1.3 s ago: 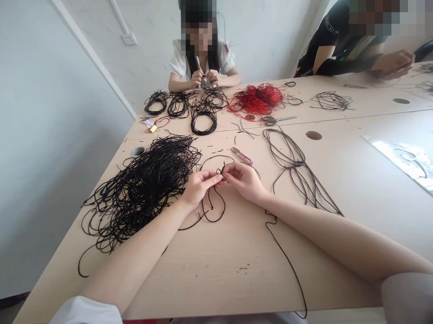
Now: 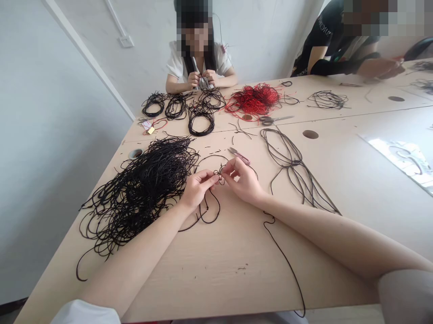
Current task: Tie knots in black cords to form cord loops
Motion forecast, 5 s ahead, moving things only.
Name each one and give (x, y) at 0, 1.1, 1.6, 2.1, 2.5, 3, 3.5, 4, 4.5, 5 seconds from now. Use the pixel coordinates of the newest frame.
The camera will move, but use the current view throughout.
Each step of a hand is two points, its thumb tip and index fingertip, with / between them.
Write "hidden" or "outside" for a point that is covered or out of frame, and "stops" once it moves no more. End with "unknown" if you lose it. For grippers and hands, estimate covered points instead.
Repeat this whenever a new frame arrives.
left hand: (220, 176)/(219, 184) (221, 177)/(224, 185) (209, 168)/(216, 173) (202, 165)/(209, 168) (204, 166)/(211, 169) (213, 172)/(219, 175) (211, 171)/(214, 171) (219, 178)/(220, 174) (215, 176)/(215, 177) (216, 179)/(215, 180)
right hand: (226, 175)/(226, 173) (223, 176)/(223, 173) (224, 172)/(220, 173) (229, 171)/(226, 172) (227, 170)/(225, 175) (219, 177)/(217, 180) (222, 173)/(224, 180) (221, 177)/(220, 180) (224, 174)/(224, 176) (227, 169)/(226, 174)

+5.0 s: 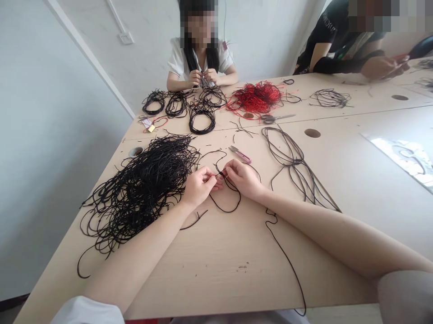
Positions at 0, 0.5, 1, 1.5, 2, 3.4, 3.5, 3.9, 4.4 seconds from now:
left hand: (217, 177)/(216, 179) (214, 172)/(217, 174) (220, 176)/(220, 178) (218, 175)/(221, 176) (220, 175)/(221, 178) (219, 172)/(219, 176) (218, 172)/(218, 175) (220, 175)/(221, 179) (225, 180)/(225, 183)
right hand: (228, 168)/(227, 172) (226, 167)/(225, 173) (225, 175)/(220, 177) (228, 175)/(224, 176) (227, 173)/(224, 176) (224, 171)/(223, 174) (227, 168)/(226, 169) (223, 174)/(219, 178) (225, 174)/(220, 173)

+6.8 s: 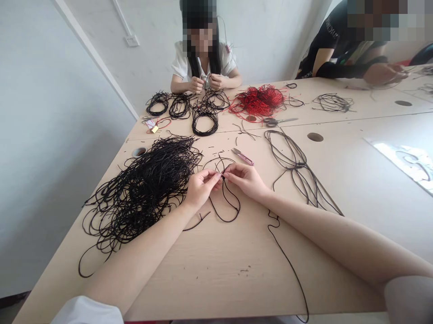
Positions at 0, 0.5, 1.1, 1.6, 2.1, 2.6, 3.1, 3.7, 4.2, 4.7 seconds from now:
left hand: (222, 174)/(222, 177) (223, 177)/(224, 178) (222, 176)/(222, 182) (221, 176)/(221, 182) (223, 180)/(222, 185) (224, 179)/(222, 184) (220, 175)/(220, 173) (211, 170)/(209, 171) (220, 172)/(221, 173) (221, 174)/(220, 175)

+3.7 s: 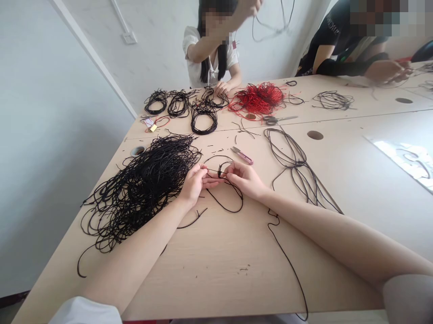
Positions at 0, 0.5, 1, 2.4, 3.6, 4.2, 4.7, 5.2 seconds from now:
left hand: (210, 169)/(208, 170) (219, 171)/(220, 172) (220, 173)/(219, 174) (224, 179)/(222, 180) (214, 175)/(214, 166) (220, 175)/(220, 179) (221, 177)/(222, 185) (222, 175)/(222, 177)
right hand: (229, 176)/(231, 176) (225, 175)/(224, 173) (227, 175)/(224, 176) (226, 179)/(225, 181) (227, 172)/(226, 176) (226, 173)/(226, 178) (225, 176)/(219, 174) (229, 173)/(227, 174)

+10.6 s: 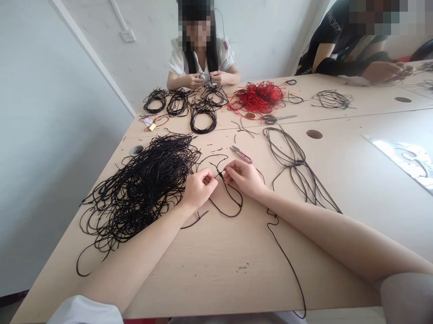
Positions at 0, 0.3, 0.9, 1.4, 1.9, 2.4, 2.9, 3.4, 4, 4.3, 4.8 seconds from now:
left hand: (214, 181)/(213, 185) (213, 181)/(210, 185) (220, 177)/(220, 177) (218, 173)/(219, 175) (218, 175)/(219, 177) (218, 173)/(219, 174) (217, 177)/(222, 176) (218, 171)/(219, 174) (216, 172)/(217, 177) (219, 173)/(221, 176) (226, 179)/(225, 184)

